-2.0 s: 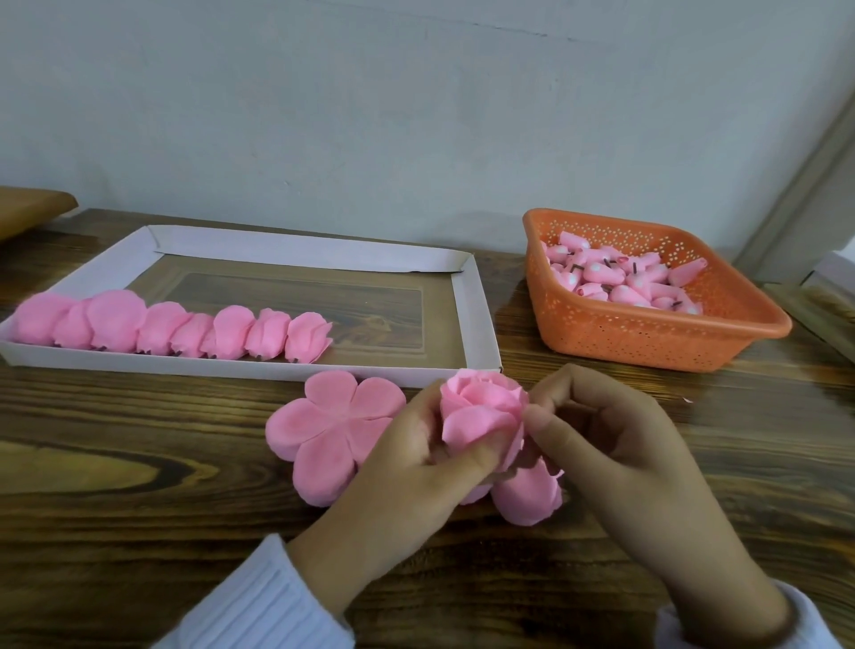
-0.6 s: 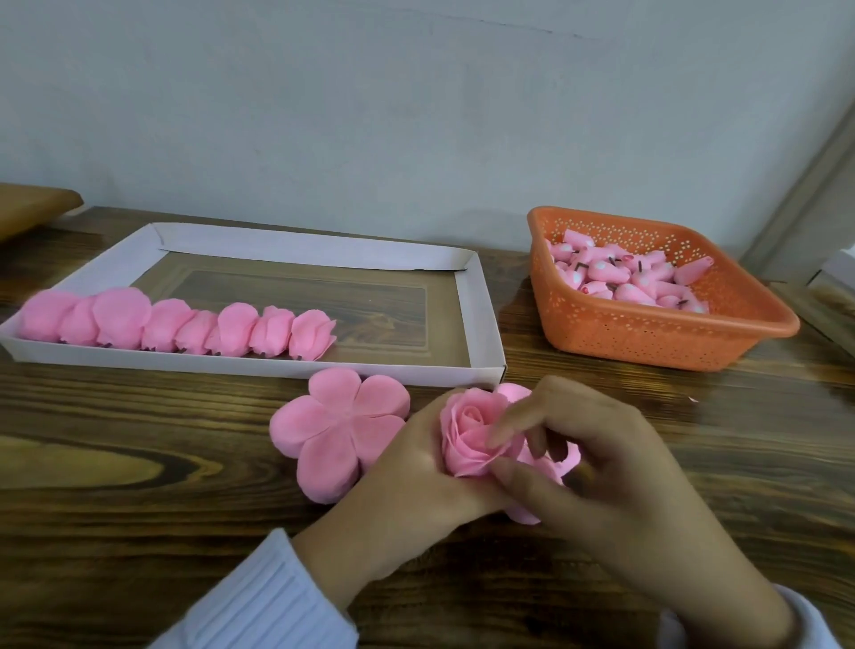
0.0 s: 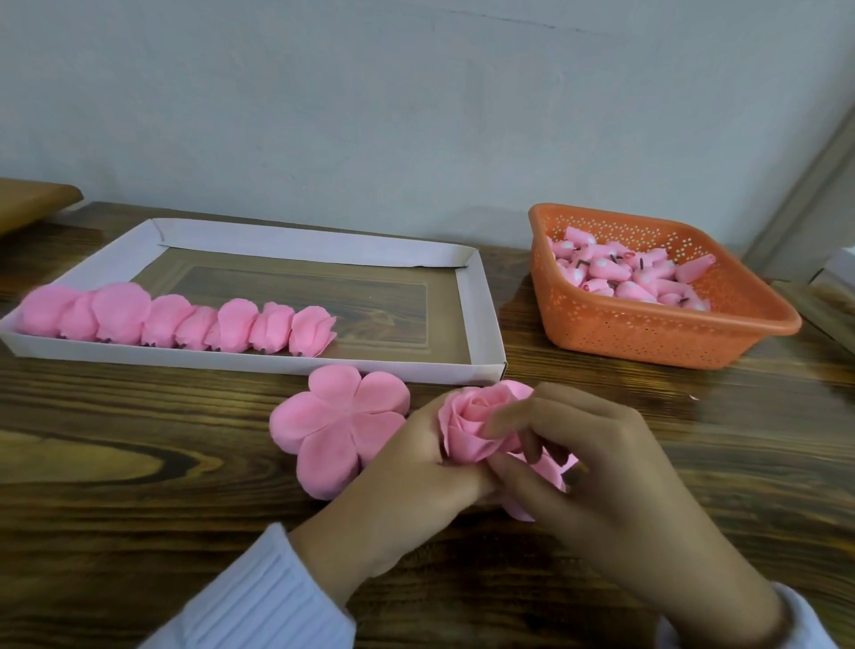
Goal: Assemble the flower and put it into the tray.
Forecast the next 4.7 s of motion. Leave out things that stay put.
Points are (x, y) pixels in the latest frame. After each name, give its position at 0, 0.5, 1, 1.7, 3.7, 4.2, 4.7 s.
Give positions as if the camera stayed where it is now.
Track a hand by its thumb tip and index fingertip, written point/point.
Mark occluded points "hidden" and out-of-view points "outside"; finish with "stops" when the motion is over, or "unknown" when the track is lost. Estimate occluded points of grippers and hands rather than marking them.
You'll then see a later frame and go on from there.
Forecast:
pink assembled rose: (477, 424) (480, 417) (495, 417) (493, 419) hidden hidden hidden
left hand: (513, 476)/(537, 407) (514, 480)/(523, 407) (483, 453)/(537, 412) (481, 408)/(529, 391) unknown
right hand: (490, 459)/(476, 446) (468, 456)/(470, 447) (518, 451)/(498, 442) (484, 467)/(465, 463) unknown

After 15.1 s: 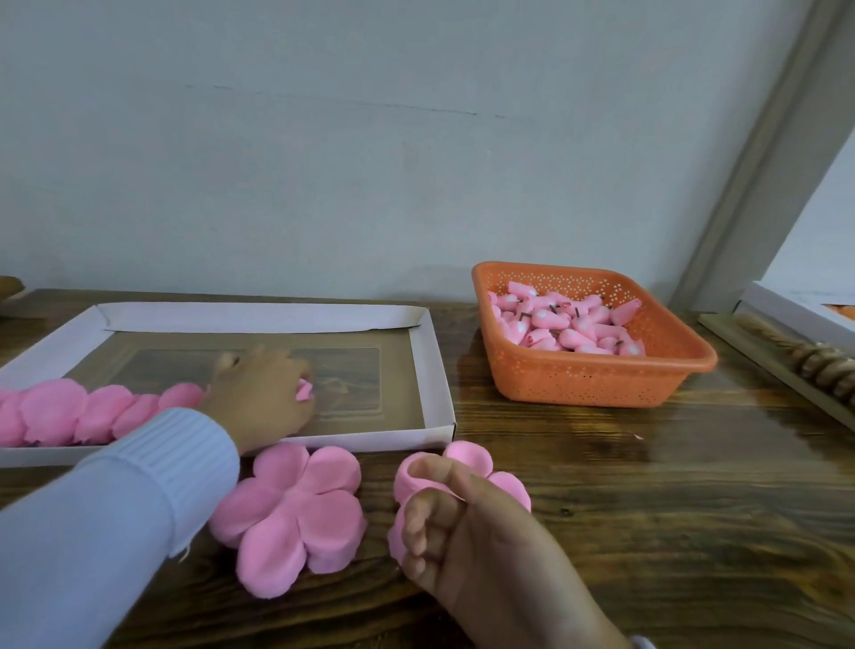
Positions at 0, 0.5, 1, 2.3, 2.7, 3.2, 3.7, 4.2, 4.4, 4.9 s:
pink assembled rose: (303, 391) (300, 402) (287, 410) stops
pink flower bud with stem: hidden hidden hidden hidden hidden (614, 316) (514, 450) (504, 458) stops
pink five-petal sheet: (461, 468) (461, 468) (461, 468) (461, 468) (461, 468) (461, 468) (455, 504) stops
left hand: (302, 387)/(298, 394) (318, 404)/(326, 396) (363, 365)/(335, 297) (452, 558)/(463, 548) (451, 560)/(462, 551) (448, 578)/(449, 561) (422, 529)/(434, 527) (432, 534)/(431, 558) (429, 569)/(429, 576) (412, 534)/(425, 550)
right hand: (422, 467)/(401, 483) (417, 469)/(399, 480) (421, 474)/(404, 469) (567, 342)/(581, 332) (563, 342)/(582, 352) (615, 304)/(590, 308) (516, 432)/(494, 435) (498, 442)/(484, 428) stops

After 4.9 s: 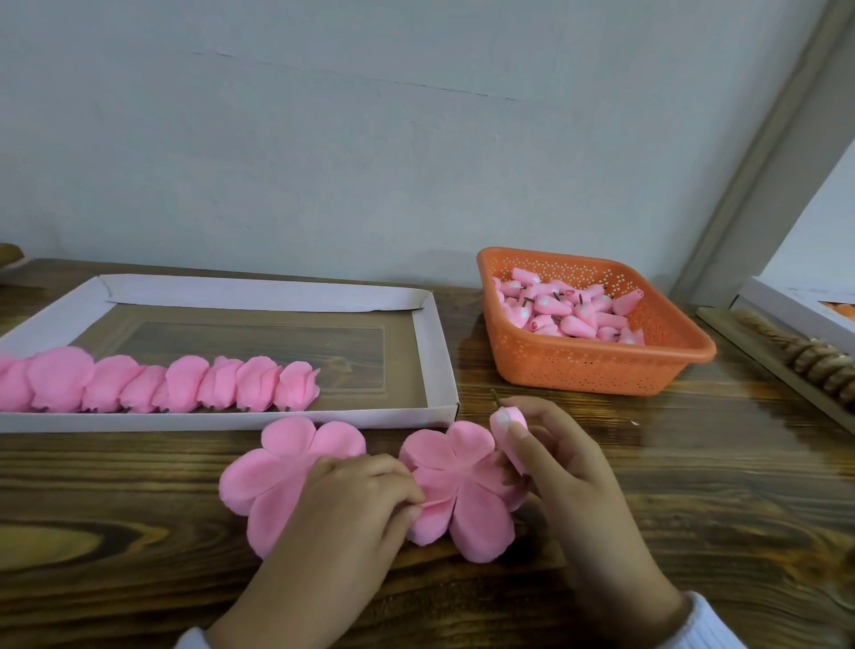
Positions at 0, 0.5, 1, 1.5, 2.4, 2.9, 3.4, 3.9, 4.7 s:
pink flower bud with stem: (510, 436) (517, 434) (516, 434) (516, 435) (518, 435) (466, 483) (468, 477) (470, 468) (452, 482)
pink five-petal sheet: (462, 476) (460, 477) (458, 479) (461, 479) (413, 455) (404, 464) (411, 455) (413, 447) (448, 482)
left hand: (417, 506)/(429, 521) (423, 478)/(437, 478) (431, 488)/(439, 493) (434, 487)/(448, 476) (419, 444)/(396, 432) (394, 486)/(377, 442) (402, 474)/(395, 394) (412, 479)/(391, 384) (471, 510)/(405, 393)
right hand: (506, 424)/(489, 411) (512, 422)/(495, 415) (513, 425)/(495, 413) (512, 423)/(495, 417) (512, 421)/(495, 412) (447, 493)/(457, 487) (446, 487)/(455, 480) (451, 472)/(454, 468) (449, 502)/(423, 465)

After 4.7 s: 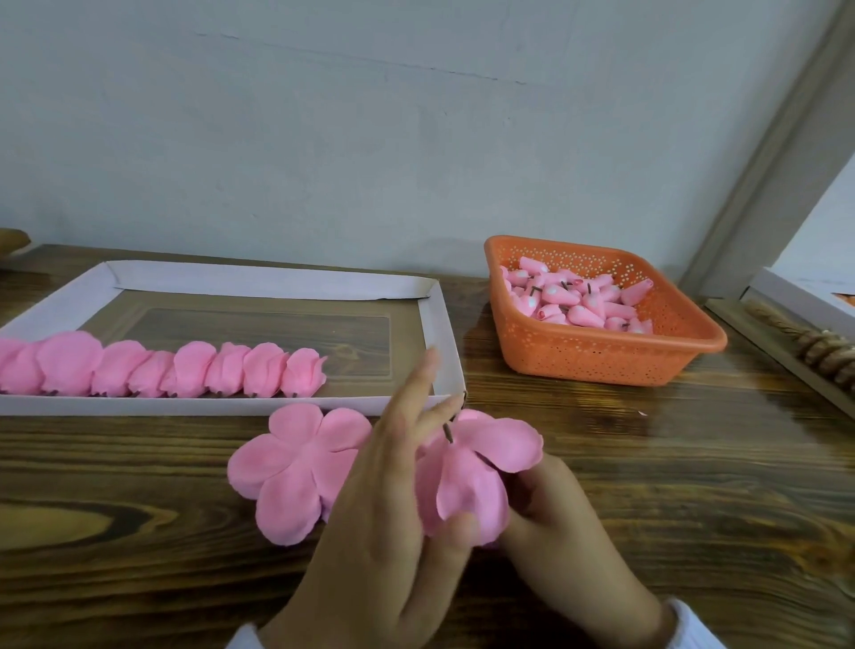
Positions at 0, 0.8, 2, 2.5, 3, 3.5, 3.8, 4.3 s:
pink flower bud with stem: (461, 468) (460, 470) hidden (426, 465) (433, 460) (445, 448) (428, 495) (438, 487)
pink five-petal sheet: (468, 462) (469, 465) (443, 452) (423, 465) (433, 460) (445, 453) (428, 495) (438, 487)
left hand: (483, 494)/(420, 374) (454, 437)/(486, 427) (417, 441)/(442, 435) (452, 473)/(427, 380) (475, 467)/(461, 416) (487, 496)/(444, 385) (470, 493)/(422, 357) (500, 515)/(466, 393)
right hand: (457, 488)/(432, 451) (451, 502)/(427, 471) (425, 416)/(423, 427) (432, 412)/(436, 419) (443, 402)/(433, 402) (457, 411)/(450, 411) (421, 473)/(401, 474) (437, 445)/(425, 455)

